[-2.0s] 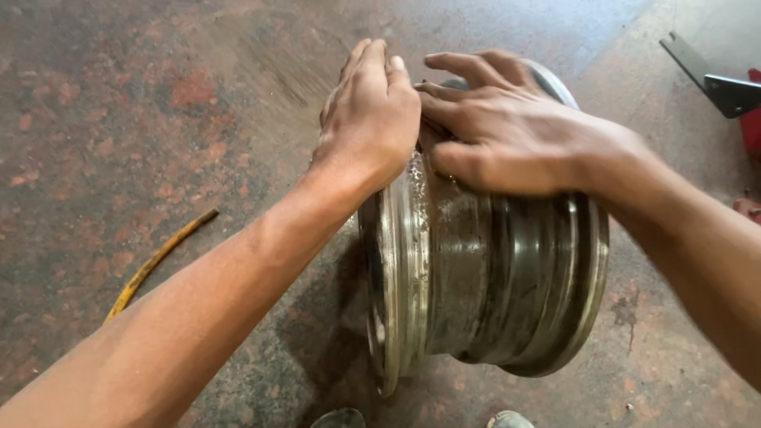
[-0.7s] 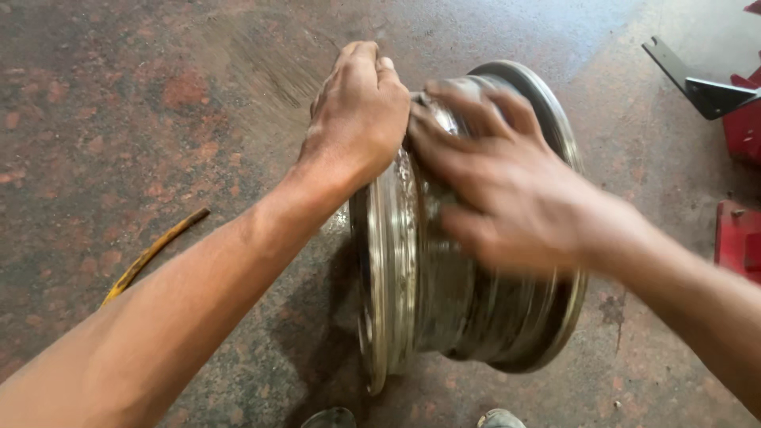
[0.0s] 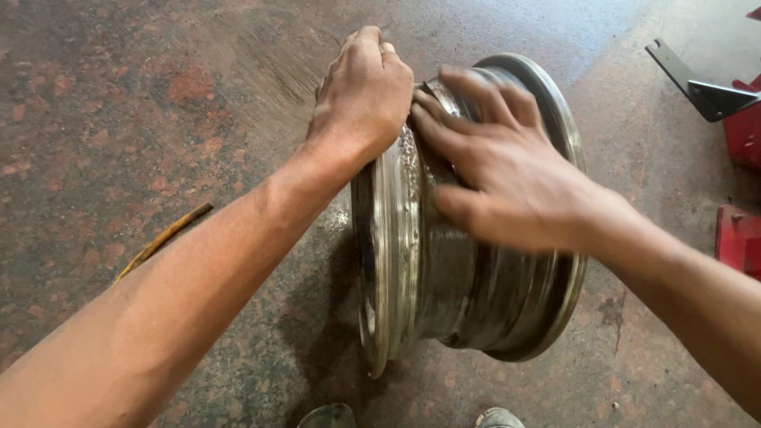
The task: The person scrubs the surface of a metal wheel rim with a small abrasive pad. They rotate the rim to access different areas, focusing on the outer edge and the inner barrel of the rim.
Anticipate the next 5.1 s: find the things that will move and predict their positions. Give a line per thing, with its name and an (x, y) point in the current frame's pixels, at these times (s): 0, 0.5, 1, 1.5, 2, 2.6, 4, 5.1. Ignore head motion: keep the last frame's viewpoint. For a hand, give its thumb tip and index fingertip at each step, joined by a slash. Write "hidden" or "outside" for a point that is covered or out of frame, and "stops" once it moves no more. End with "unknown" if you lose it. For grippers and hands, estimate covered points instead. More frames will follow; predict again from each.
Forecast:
small dark abrasive pad: (424, 94) (434, 143) (429, 102) (442, 147) (433, 152) (442, 159) (422, 102) (432, 111)
left hand: (383, 46)/(383, 49) (381, 42)/(374, 41) (379, 64)/(381, 74) (387, 48)/(376, 42) (388, 50)/(373, 30) (385, 47)/(359, 2) (374, 45)/(378, 35) (369, 55)/(358, 18)
right hand: (435, 190)/(423, 99) (459, 292)/(437, 173) (453, 200)/(417, 108) (473, 297)/(435, 173) (441, 321)/(454, 159) (421, 334)/(444, 159) (402, 237)/(452, 87) (387, 236)/(434, 111)

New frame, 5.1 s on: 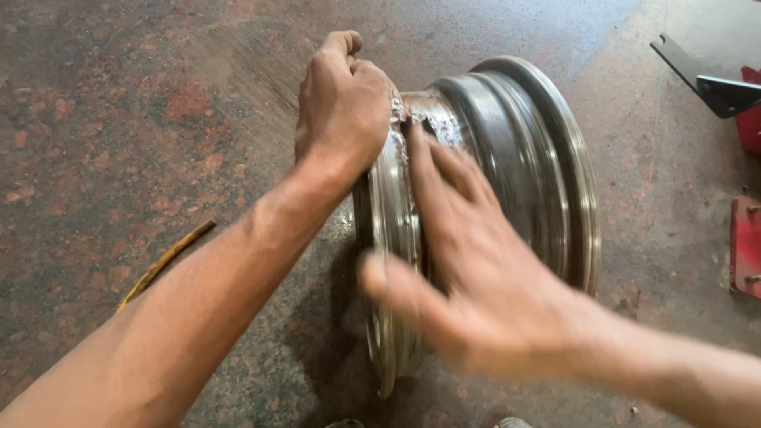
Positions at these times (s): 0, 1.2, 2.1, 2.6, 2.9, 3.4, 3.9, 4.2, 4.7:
small dark abrasive pad: (423, 128) hidden hidden (416, 121) (408, 117) hidden hidden hidden hidden
left hand: (361, 70)/(349, 34) (364, 69)/(352, 38) (374, 73)/(358, 43) (363, 65)/(357, 41) (359, 61)/(350, 44) (374, 58)/(367, 52) (369, 61)/(350, 42) (357, 64)/(350, 48) (369, 67)/(362, 47)
right hand: (381, 260)/(426, 126) (365, 155)/(429, 81) (368, 116)/(429, 60) (388, 186)/(431, 96) (392, 194)/(428, 108) (391, 111)/(433, 74) (374, 132)/(432, 60) (379, 157)/(428, 81) (370, 143)/(429, 74)

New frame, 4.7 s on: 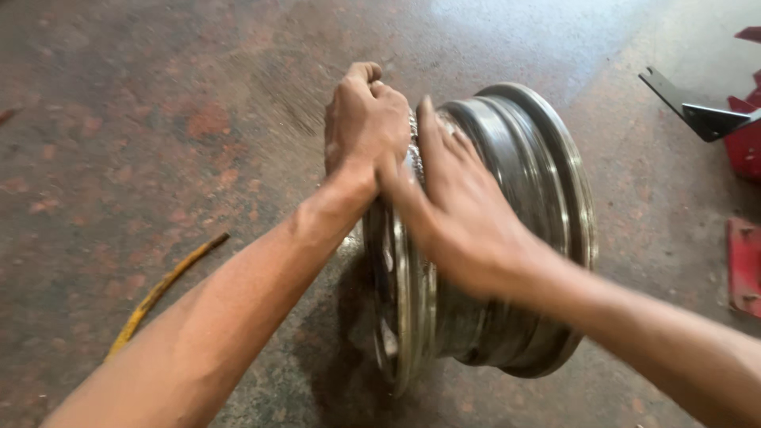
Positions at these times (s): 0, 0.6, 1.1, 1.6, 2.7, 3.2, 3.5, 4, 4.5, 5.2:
small dark abrasive pad: hidden hidden hidden hidden hidden (422, 133) (423, 133) (431, 151) (439, 171) (459, 165)
left hand: (380, 88)/(374, 69) (384, 87)/(374, 60) (388, 108)/(378, 81) (371, 97)/(367, 73) (383, 109)/(380, 97) (381, 101)/(371, 70) (380, 112)/(373, 77) (380, 92)/(381, 66) (376, 94)/(383, 71) (379, 85)/(375, 61)
right hand: (388, 160)/(438, 97) (390, 161)/(441, 96) (396, 171)/(451, 90) (386, 227)/(431, 135) (397, 164)/(411, 94) (395, 220)/(415, 122) (397, 223)/(410, 118) (410, 268)/(448, 147) (395, 326)/(438, 169) (386, 253)/(429, 134)

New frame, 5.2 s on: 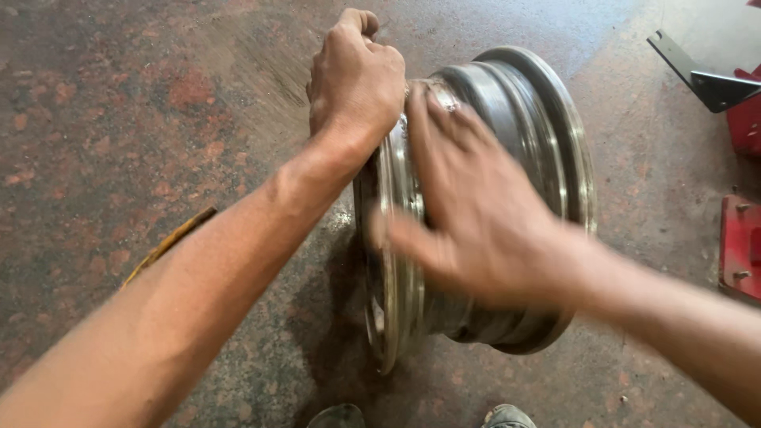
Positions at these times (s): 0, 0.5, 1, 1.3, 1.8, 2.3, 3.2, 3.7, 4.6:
metal wheel rim: (474, 206) (477, 199) (478, 215) (477, 207) (486, 211) (486, 205) (487, 217) stops
small dark abrasive pad: (455, 123) (469, 119) hidden hidden hidden (436, 123) (427, 121) (422, 119) (422, 118)
left hand: (374, 47)/(370, 22) (373, 43)/(374, 23) (383, 53)/(372, 35) (378, 54)/(366, 36) (376, 58)/(369, 33) (375, 55)/(386, 42) (374, 57)/(380, 40) (383, 63)/(390, 55) (392, 61)/(391, 63)
right hand: (377, 216)/(425, 95) (396, 298)/(448, 134) (391, 170)/(444, 64) (399, 154)/(442, 61) (399, 224)/(433, 110) (409, 260)/(474, 114) (368, 261)/(413, 96) (376, 356)/(404, 145) (372, 340)/(400, 145)

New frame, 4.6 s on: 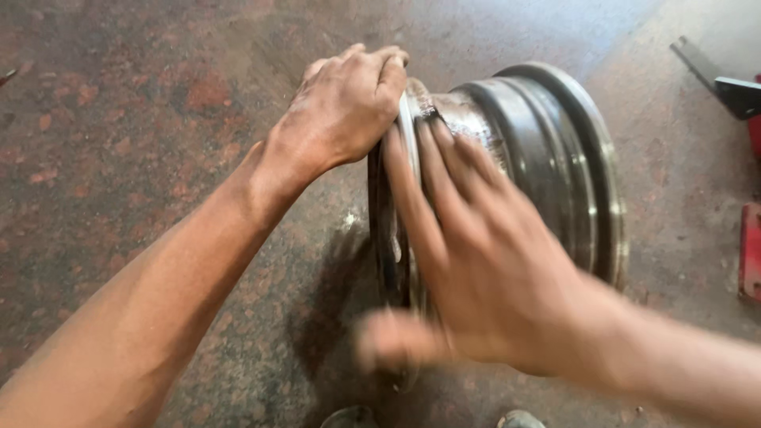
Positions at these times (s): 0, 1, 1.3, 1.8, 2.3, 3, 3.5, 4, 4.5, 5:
metal wheel rim: (497, 225) (496, 219) (494, 218) (494, 216) (485, 214) (484, 209) (494, 206) (481, 212) (490, 209) (489, 211)
small dark abrasive pad: (432, 120) (450, 126) (449, 135) (454, 130) (459, 127) (468, 133) (475, 138) (471, 147) (467, 158) (457, 93)
left hand: (401, 58)/(399, 60) (403, 63)/(381, 38) (399, 56)/(380, 38) (396, 57)/(385, 41) (388, 59)/(372, 41) (389, 47)/(389, 45) (392, 48)/(387, 42) (387, 45)/(382, 39) (382, 44)/(380, 39) (393, 43)/(396, 36)
right hand: (375, 346)/(408, 146) (373, 317)/(442, 121) (385, 333)/(435, 129) (381, 160)/(445, 56) (410, 311)/(443, 146) (416, 226)/(457, 81) (424, 340)/(444, 153) (414, 239)/(462, 69) (441, 404)/(438, 177) (416, 248)/(443, 91)

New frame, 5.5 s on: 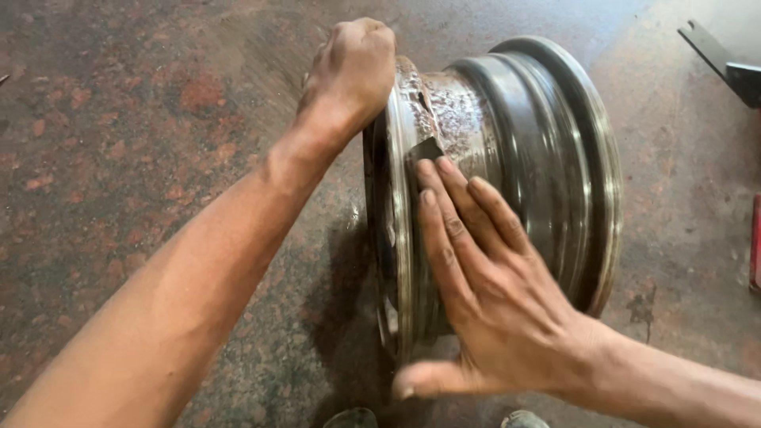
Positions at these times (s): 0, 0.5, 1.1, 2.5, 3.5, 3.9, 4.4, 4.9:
metal wheel rim: (491, 202) (494, 203) (492, 210) (499, 238) (484, 236) (493, 235) (477, 218) (473, 220)
small dark abrasive pad: (424, 153) (426, 100) (415, 76) hidden hidden (478, 189) (461, 160) (466, 146)
left hand: (376, 33)/(391, 58) (382, 43)/(393, 67) (397, 59)/(383, 42) (387, 83)/(389, 78) (391, 82)/(393, 83) (449, 224)/(449, 166) (453, 249)/(464, 183) (448, 200)/(462, 120)
right hand: (386, 390)/(426, 177) (369, 302)/(409, 122) (362, 250)/(393, 68) (428, 207)/(444, 93) (442, 236)/(456, 100) (514, 145)/(500, 26) (450, 84)/(474, 50) (482, 71)/(477, 73)

